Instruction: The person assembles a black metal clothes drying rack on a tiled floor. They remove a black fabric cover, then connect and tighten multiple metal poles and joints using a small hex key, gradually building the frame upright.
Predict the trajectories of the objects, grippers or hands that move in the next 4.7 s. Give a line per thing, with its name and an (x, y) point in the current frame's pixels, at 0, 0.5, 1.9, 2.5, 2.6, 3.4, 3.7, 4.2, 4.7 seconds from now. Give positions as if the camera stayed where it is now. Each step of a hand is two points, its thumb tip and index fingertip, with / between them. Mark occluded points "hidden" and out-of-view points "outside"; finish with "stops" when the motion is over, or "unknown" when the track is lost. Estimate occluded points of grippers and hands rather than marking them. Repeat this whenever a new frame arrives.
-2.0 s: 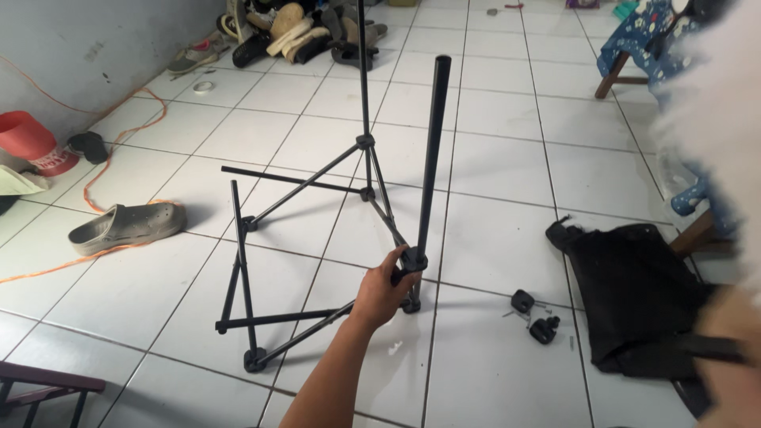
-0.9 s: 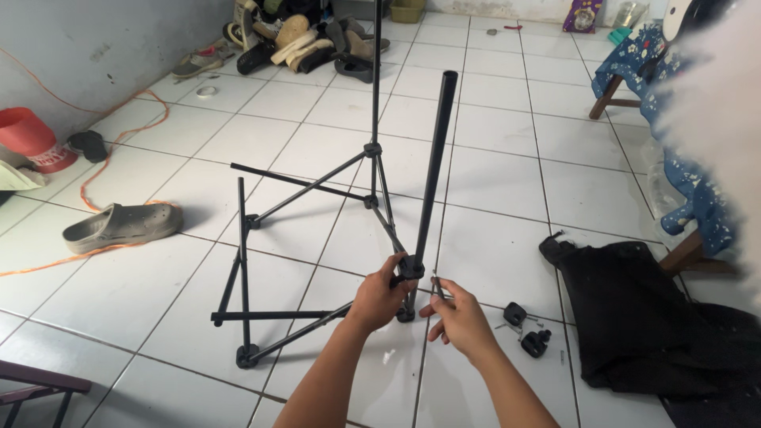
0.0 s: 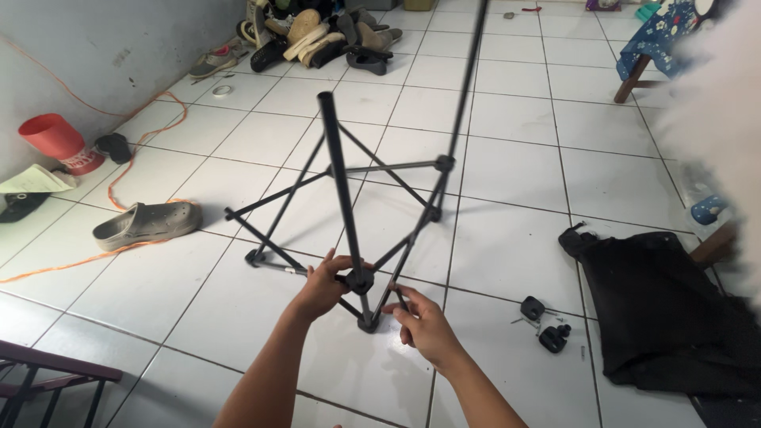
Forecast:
black metal folding frame: (357, 226) (411, 234) (410, 231) (418, 230) (416, 226) (424, 230) (410, 226) (405, 226) (403, 228)
small black screwdriver: (402, 301) (406, 301) (406, 291) (412, 282) (413, 281) (423, 267) (420, 268) (405, 284) (398, 291)
black plastic joint connector: (360, 281) (367, 278) (369, 272) (390, 273) (394, 269) (400, 277) (391, 266) (376, 258) (373, 265)
left hand: (351, 287)/(368, 269) (368, 296)/(374, 260) (350, 271)/(365, 255) (358, 264)/(353, 254) (354, 256)/(350, 246) (382, 254)/(375, 217) (403, 258)/(394, 228) (378, 231)/(389, 231) (372, 237)/(386, 241)
right hand: (398, 312)/(391, 291) (406, 315)/(402, 294) (400, 302)/(398, 289) (386, 271)/(382, 265) (392, 268)/(388, 262) (401, 271)/(402, 269) (406, 276)/(403, 268) (403, 296)/(400, 286) (398, 300)/(390, 298)

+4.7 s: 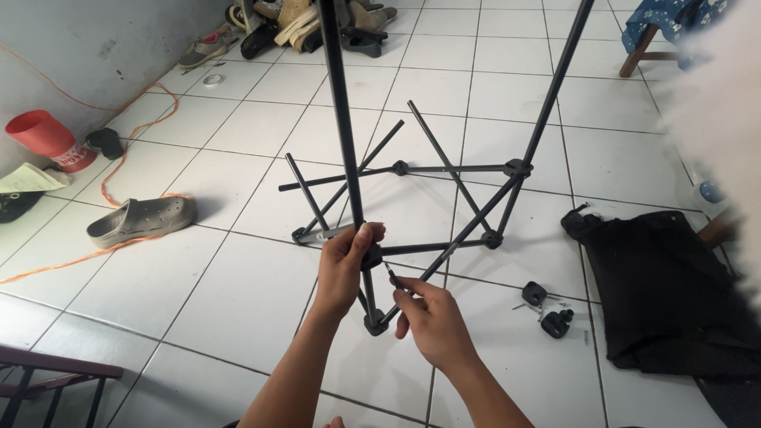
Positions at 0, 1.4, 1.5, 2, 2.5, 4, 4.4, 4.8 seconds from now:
small black screwdriver: (396, 282) (386, 282) (387, 282) (401, 294) (391, 281) (411, 277) (396, 267) (409, 258)
black plastic joint connector: (370, 256) (368, 260) (368, 260) (372, 264) (376, 267) (373, 243) (368, 243) (371, 228)
left hand: (367, 227)/(382, 230) (362, 228)/(378, 232) (362, 228)/(378, 233) (368, 234)/(383, 238) (372, 235)/(387, 243) (380, 266)/(372, 228) (376, 262)/(371, 229) (376, 244)/(373, 219)
right hand: (396, 292)/(388, 288) (389, 291)/(379, 288) (390, 290)/(378, 287) (406, 284)/(377, 286) (396, 285)/(381, 288) (417, 268)/(392, 278) (398, 272)/(394, 277) (402, 259)/(406, 266)

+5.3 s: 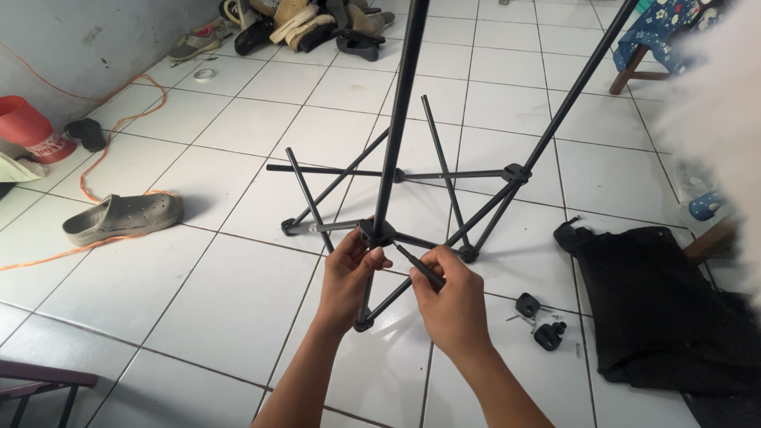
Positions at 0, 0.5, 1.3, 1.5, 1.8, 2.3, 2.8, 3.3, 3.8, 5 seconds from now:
small black screwdriver: (419, 265) (406, 265) (403, 267) (406, 269) (413, 276) (405, 267) (413, 276) (405, 269) (407, 271) (418, 262)
black plastic joint connector: (377, 233) (376, 244) (376, 246) (375, 246) (375, 246) (376, 248) (377, 248) (376, 250) (377, 252) (382, 256)
left hand: (382, 249)/(381, 225) (365, 249)/(378, 235) (363, 248)/(378, 240) (363, 248)/(378, 241) (363, 248)/(378, 243) (364, 250)/(379, 245) (364, 251)/(380, 245) (364, 252)/(380, 245) (364, 253)/(380, 246) (369, 258)/(384, 249)
right hand: (412, 267)/(420, 274) (412, 268)/(419, 289) (406, 264)/(411, 296) (404, 271)/(414, 285) (401, 276)/(414, 272) (404, 263)/(414, 292) (402, 275)/(416, 275) (408, 265)/(414, 293) (406, 267)/(415, 286) (406, 266)/(404, 267)

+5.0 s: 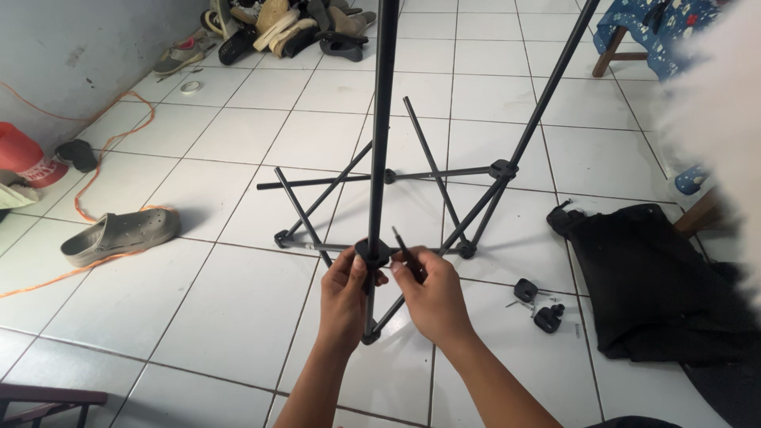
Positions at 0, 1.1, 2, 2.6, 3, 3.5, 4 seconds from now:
black metal folding frame: (395, 220) (392, 218) (389, 225) (387, 221) (377, 228) (370, 231) (370, 237)
small black screwdriver: (408, 256) (415, 259) (533, 273) (572, 306) (550, 299) (396, 269) (400, 231)
black plastic joint connector: (373, 253) (371, 254) (354, 258) (351, 262) (362, 266) (368, 264) (367, 232)
small metal screw: hidden (391, 268) (514, 303) hidden hidden hidden hidden
left hand: (360, 256)/(374, 246) (368, 262)/(366, 237) (337, 263)/(352, 244) (348, 270)/(348, 249) (343, 264)/(366, 250) (351, 270)/(379, 281) (342, 269)/(384, 292)
right hand: (396, 261)/(396, 262) (401, 282)/(408, 282) (508, 286)/(509, 289) (555, 316)/(560, 319) (530, 305)/(534, 308) (365, 290)/(374, 252) (369, 250)/(367, 224)

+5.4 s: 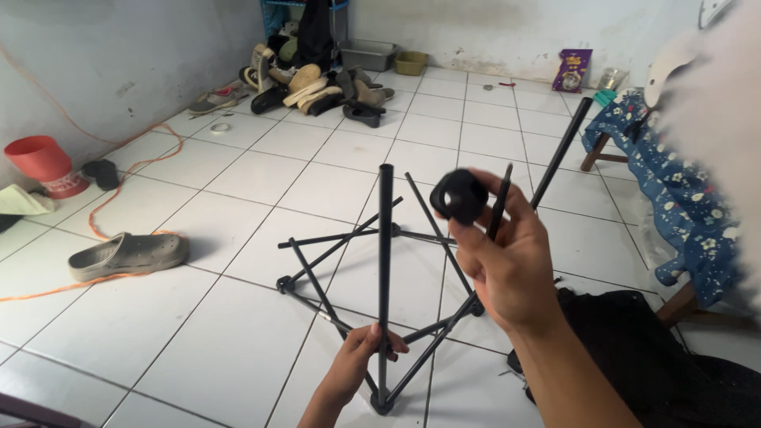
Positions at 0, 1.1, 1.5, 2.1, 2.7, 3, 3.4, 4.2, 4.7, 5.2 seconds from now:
black metal folding frame: (392, 297) (405, 296) (400, 300) (380, 298) (362, 296) (346, 301) stops
small black screwdriver: (499, 204) (551, 394) (523, 381) (535, 296) (478, 326) (460, 340) (461, 338) (429, 335) (426, 334) (439, 343)
black plastic joint connector: (459, 196) (538, 390) hidden hidden (535, 380) stops
left hand: (376, 321)/(399, 350) (376, 331)/(401, 350) (377, 325)/(392, 340) (367, 364)/(370, 348) (243, 312)/(244, 316) (395, 337)/(385, 303) (413, 336)/(410, 310) (413, 318)/(412, 287) stops
right hand: (454, 223)/(461, 179) (531, 400)/(550, 381) (506, 375)/(508, 394) (515, 291)/(511, 287) (468, 305)/(455, 297) (450, 317)/(434, 310) (441, 330)/(436, 324) (422, 342)/(416, 330) (420, 339)/(414, 329) (441, 330)/(418, 328)

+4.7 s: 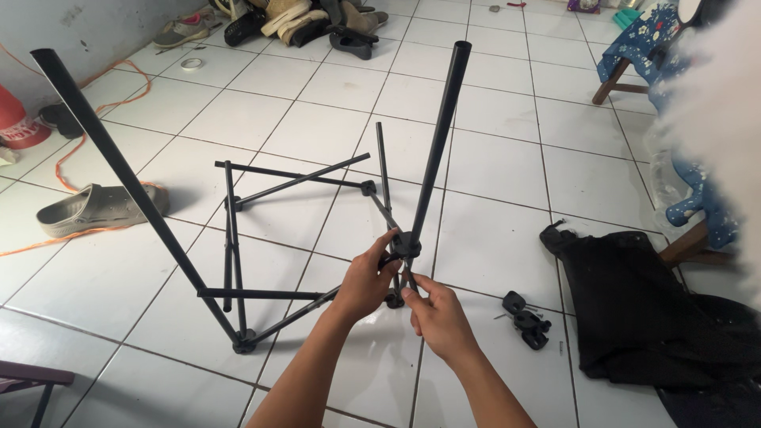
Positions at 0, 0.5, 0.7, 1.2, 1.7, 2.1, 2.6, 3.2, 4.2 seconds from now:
black metal folding frame: (317, 247) (318, 248) (318, 247) (313, 247) (318, 243) (319, 242) (317, 255) (314, 262) (316, 280)
small black screwdriver: (411, 283) (425, 293) (421, 295) (405, 274) (419, 293) (409, 285) (414, 320) (414, 349) (415, 378)
left hand: (398, 263)/(396, 230) (396, 266)/(400, 231) (394, 263)/(401, 234) (391, 262)/(395, 232) (393, 260)/(401, 235) (395, 267)/(400, 237) (396, 280)/(397, 252) (399, 305)/(397, 272) (398, 328)/(399, 291)
right hand: (403, 289)/(398, 277) (427, 279)/(402, 277) (423, 278)/(397, 275) (407, 279)/(401, 281) (421, 280)/(400, 281) (404, 292)/(403, 287) (420, 304)/(403, 308) (419, 329)/(397, 333) (418, 374)/(399, 366)

